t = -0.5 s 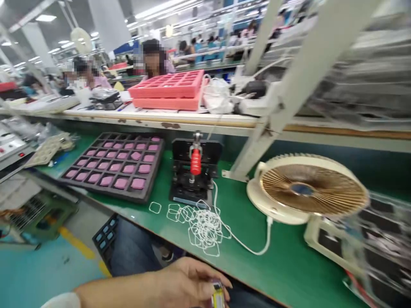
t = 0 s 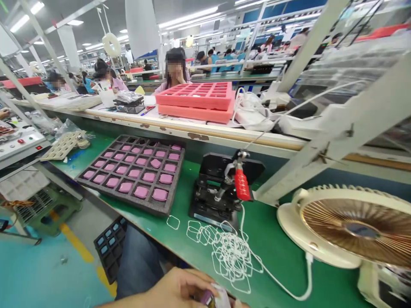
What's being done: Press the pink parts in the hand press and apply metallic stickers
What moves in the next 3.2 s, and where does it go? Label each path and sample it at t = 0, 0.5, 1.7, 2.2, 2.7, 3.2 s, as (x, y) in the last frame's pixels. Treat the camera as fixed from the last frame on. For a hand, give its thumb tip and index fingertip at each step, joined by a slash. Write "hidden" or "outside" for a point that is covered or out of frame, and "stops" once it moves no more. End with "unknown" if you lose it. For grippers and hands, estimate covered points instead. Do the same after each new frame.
pink case with yellow battery: (208, 299) (194, 258) (196, 257) (210, 262) (207, 250) (212, 222)
pink back cover: hidden hidden (201, 258) (211, 260) (208, 249) (212, 221)
red-handled press lever: (241, 184) (241, 184) (241, 184) (241, 184) (241, 184) (262, 160)
black tweezers: hidden hidden (221, 289) (243, 282) (283, 274) hidden
left hand: outside/(220, 297) (195, 275)/(202, 253) (196, 249)/(199, 241) (210, 268)/(209, 237) (208, 247)/(217, 252) (214, 223)/(218, 222)

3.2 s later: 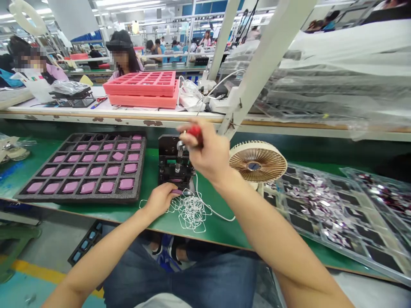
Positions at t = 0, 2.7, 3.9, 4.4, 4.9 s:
closed pink case: hidden (176, 177) hidden (125, 137) (125, 137)
red-handled press lever: (194, 131) (185, 154) stops
left hand: (177, 192)/(180, 190) (173, 189)/(177, 179) (119, 135)/(116, 130) (124, 130)/(121, 127) (126, 179)/(131, 171)
right hand: (186, 133)/(185, 124) (179, 93)/(185, 99) unknown

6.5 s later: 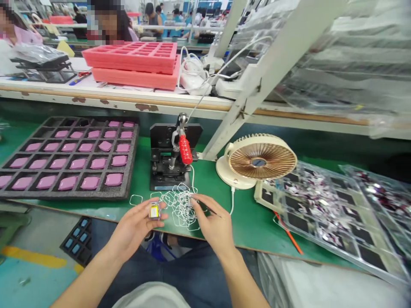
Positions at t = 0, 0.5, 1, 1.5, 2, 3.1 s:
pink case with yellow battery: (154, 210) (171, 222) (182, 237) (188, 231) (178, 215) hidden
black tweezers: (207, 208) (321, 244) (339, 213) (388, 233) (204, 234) (230, 283)
small metallic sticker: hidden hidden hidden (347, 219) (179, 226) hidden
left hand: (154, 204)/(160, 198) (171, 217)/(169, 203) (183, 231)/(181, 220) (186, 223)/(187, 217) (174, 222)/(170, 216) unknown
right hand: (196, 200)/(195, 197) (307, 225)/(292, 220) (335, 215)/(334, 217) (341, 218)/(330, 223) (186, 227)/(179, 234) (229, 261)/(219, 277)

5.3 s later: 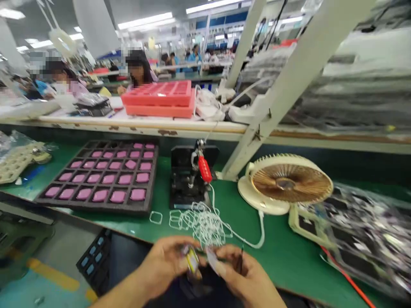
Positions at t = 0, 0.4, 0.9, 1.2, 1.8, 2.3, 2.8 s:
pink case with yellow battery: (192, 260) (182, 247) (186, 254) (184, 245) (189, 247) (182, 237) (185, 210)
pink back cover: (213, 259) (189, 247) (189, 253) (186, 245) (190, 246) (182, 236) (185, 210)
red-handled press lever: (204, 169) (204, 169) (204, 169) (204, 169) (204, 169) (204, 169) (208, 130)
black tweezers: (240, 262) (217, 279) (218, 302) (205, 297) (202, 276) (229, 234) hidden
left hand: (190, 269)/(195, 246) (188, 268)/(185, 235) (191, 280)/(184, 238) (189, 261)/(187, 231) (187, 242)/(185, 231) (181, 234)/(189, 232) (187, 215)/(190, 213)
right hand: (213, 267)/(213, 262) (194, 262)/(191, 256) (198, 269)/(190, 258) (197, 266)/(186, 249) (192, 251)/(199, 267) (212, 217)/(209, 223) (215, 147)/(214, 132)

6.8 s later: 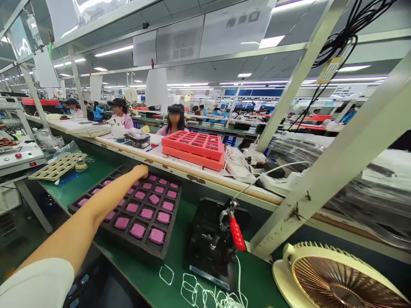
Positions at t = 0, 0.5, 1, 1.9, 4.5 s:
pink case with yellow battery: hidden (134, 168) (175, 279) outside (205, 305)
left hand: (154, 173)/(152, 170) (139, 167)/(139, 165) (171, 279)/(176, 265) (191, 306)/(192, 285) (202, 302)/(206, 286)

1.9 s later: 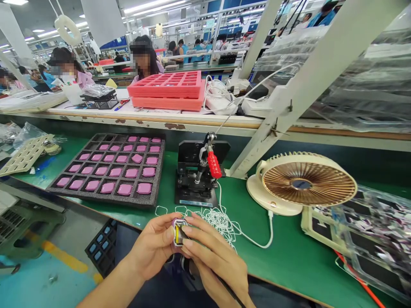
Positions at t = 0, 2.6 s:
pink case with yellow battery: (179, 233) (190, 225)
black tweezers: (218, 278) (263, 250)
left hand: (175, 231)/(177, 215) (187, 224)/(191, 212)
right hand: (190, 248)/(183, 245) (237, 244)/(234, 242)

